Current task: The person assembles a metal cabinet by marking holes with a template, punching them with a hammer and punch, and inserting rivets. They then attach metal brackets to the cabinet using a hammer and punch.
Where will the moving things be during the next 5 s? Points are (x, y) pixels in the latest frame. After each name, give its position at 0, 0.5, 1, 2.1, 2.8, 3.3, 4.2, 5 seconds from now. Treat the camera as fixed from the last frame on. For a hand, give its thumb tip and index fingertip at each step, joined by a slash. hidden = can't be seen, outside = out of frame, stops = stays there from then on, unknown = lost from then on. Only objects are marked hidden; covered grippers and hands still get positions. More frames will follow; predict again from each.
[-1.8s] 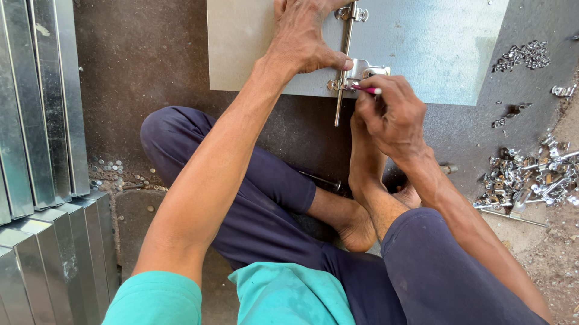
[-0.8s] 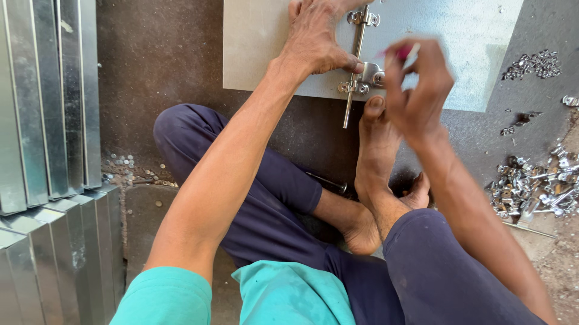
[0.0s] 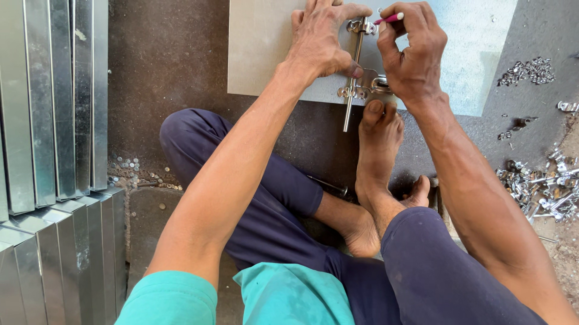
sheet metal cabinet door panel: (373, 49) (373, 49) (373, 49) (373, 49) (373, 49) (373, 49) (437, 61) (441, 111)
pink marker pen: (389, 19) (365, 24) (440, 89) (443, 89) (466, 118) (480, 138) (511, 185) (511, 185)
sliding bolt latch with hasp: (355, 69) (354, 69) (367, 69) (349, 65) (349, 74) (213, 19) (218, 51) (218, 51)
small metal bracket: hidden hidden hidden (390, 83) (385, 91) (413, 94) (487, 152) (487, 152)
small metal bracket: (352, 93) (352, 92) (363, 89) hidden hidden (231, 42) (226, 69) (226, 69)
left hand: (355, 81)/(367, 13) (357, 80)/(365, 15) (359, 75)/(366, 4) (383, 95)/(388, 77) (373, 87)/(373, 33) (209, 4)/outside outside (270, 73)/(245, 50)
right hand: (385, 25)/(384, 20) (362, 28)/(362, 18) (422, 89)/(411, 90) (398, 100)/(402, 89) (434, 123)/(438, 121) (414, 108)/(425, 98) (565, 90)/(559, 108) (503, 138)/(499, 135)

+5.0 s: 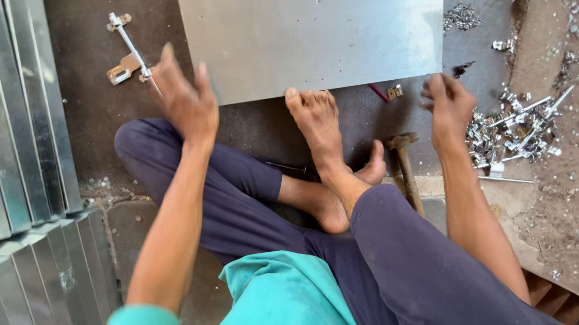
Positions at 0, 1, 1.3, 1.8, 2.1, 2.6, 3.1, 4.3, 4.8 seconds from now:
wooden-handled hammer: (405, 167) (401, 131) (371, 115) (383, 91) (364, 92) (366, 97) (403, 101) (414, 103) (428, 88)
flat-headed steel punch: (288, 166) (258, 123) (273, 65) (306, 66) (306, 63) (311, 61) (329, 61) (360, 48) (362, 44)
left hand: (199, 73)/(169, 56) (261, 136)/(263, 112) (293, 70)/(290, 64) (310, 70)/(307, 51) (312, 65)/(309, 55) (310, 66)/(312, 51) (327, 70)/(326, 58) (352, 51)/(360, 33) (355, 53)/(359, 36)
right hand: (432, 87)/(430, 86) (402, 183)/(408, 172) (384, 172)/(387, 153) (403, 155)/(400, 140) (393, 147)/(394, 137) (393, 151)/(395, 137) (411, 157)/(413, 149) (420, 157)/(424, 148) (433, 140)/(431, 147)

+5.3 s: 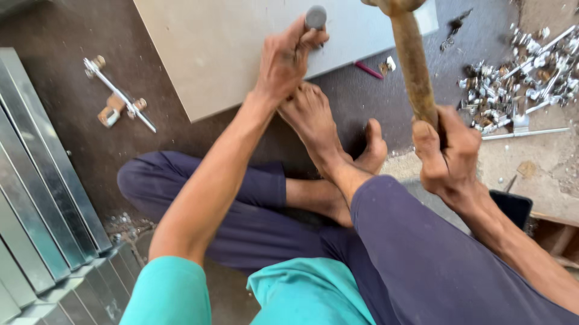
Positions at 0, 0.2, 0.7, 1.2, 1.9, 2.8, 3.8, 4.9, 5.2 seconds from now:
sheet metal cabinet door panel: (280, 34) (280, 34) (280, 34) (271, 30) (267, 34) stops
sliding bolt latch with hasp: (119, 96) (119, 96) (119, 96) (119, 96) (119, 96) (119, 96) (119, 96) (119, 96) (126, 126)
small metal bracket: (137, 108) (137, 108) (137, 108) (137, 108) (137, 108) (137, 108) (137, 108) (144, 124) (123, 150)
wooden-handled hammer: (412, 59) (406, 69) (396, 72) (442, 7) (295, 60) (330, 25) (360, 27) (399, 123) (408, 145)
flat-headed steel punch: (317, 24) (321, 36) (323, 41) (137, 72) (228, 10) (263, 16) (291, 9) (301, 173) (301, 173)
left hand: (314, 39)/(318, 25) (325, 43)/(325, 29) (325, 44)/(327, 27) (148, 63)/(152, 60) (224, 19)/(222, 9) (257, 26)/(250, 14) (284, 18)/(281, 7) (135, 123)/(76, 122) (144, 161)/(119, 136)
right hand: (417, 132)/(417, 131) (416, 133)/(419, 130) (418, 121)/(421, 123) (413, 35)/(433, 38) (325, 101)/(328, 91) (353, 84)/(350, 83) (384, 86)/(384, 89) (354, 113)/(352, 99) (394, 110)/(393, 100)

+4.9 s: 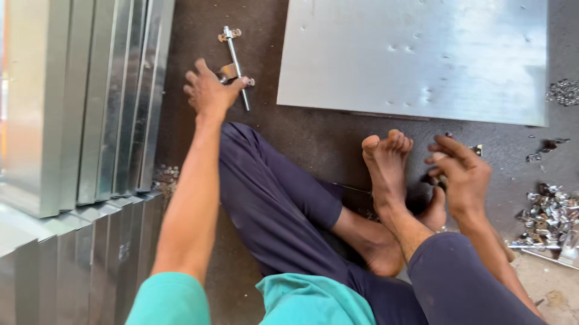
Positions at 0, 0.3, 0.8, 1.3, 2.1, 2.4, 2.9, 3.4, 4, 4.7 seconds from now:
sliding bolt latch with hasp: (236, 68) (240, 77) (253, 72) (261, 76) stops
small metal bracket: (245, 83) (223, 95) (220, 88) (378, 118) (411, 111) (446, 158) (458, 138) (452, 138) (446, 160) (424, 149)
wooden-handled hammer: (488, 187) (484, 212) stops
left hand: (244, 78)/(201, 55) (236, 113)/(231, 82) (215, 90)/(214, 67) (369, 126)/(375, 115) (405, 126)/(408, 114) (439, 170)/(443, 159) (459, 154)/(467, 140) (449, 158)/(450, 144) (438, 166)/(444, 159) (415, 144)/(427, 139)
right hand: (443, 161)/(446, 147) (482, 175)/(485, 166) (396, 148)/(391, 139) (565, 148)/(573, 144) (557, 149)/(555, 153) (544, 155)/(552, 154) (477, 161)/(476, 154) (462, 157)/(460, 151) (458, 158)/(457, 150) (443, 150)/(446, 144)

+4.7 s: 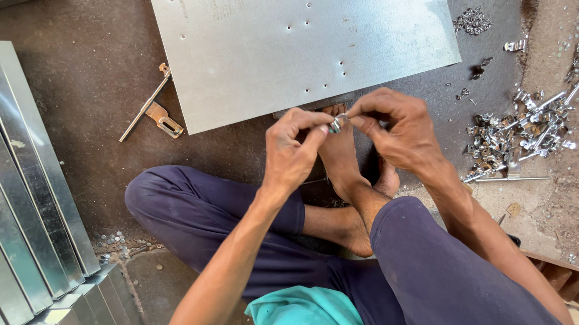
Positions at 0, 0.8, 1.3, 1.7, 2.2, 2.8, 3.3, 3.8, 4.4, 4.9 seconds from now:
sheet metal cabinet door panel: (308, 47) (308, 47) (285, 38) outside outside outside (241, 26) (248, 29) (243, 41) (246, 41)
small metal bracket: (337, 125) (312, 82) (303, 87) hidden hidden hidden hidden hidden hidden hidden
wooden-handled hammer: (477, 170) (477, 170) (477, 170) (477, 170) (477, 170) (477, 170) (477, 170) (477, 170) (350, 107) (303, 47)
steel anvil block: (314, 105) (314, 105) (314, 105) (314, 105) (312, 92) (309, 79) hidden hidden (297, 76) (297, 76)
left hand: (324, 126)/(333, 117) (301, 86)/(299, 83) (216, 131)/(215, 131) (319, 89)/(340, 82) (287, 45)/(298, 56) (234, 21)/(251, 25) (270, 100)/(273, 102) (279, 87)/(281, 84) (272, 81)/(268, 75) (272, 80)/(259, 71)
right hand: (353, 120)/(354, 113) (329, 77)/(329, 69) (302, 131)/(298, 98) outside (342, 35)/(321, 41) (287, 89)/(316, 49) (355, 56)/(360, 51) (363, 57)/(360, 58) (402, 151)/(399, 137) (369, 112)/(371, 119)

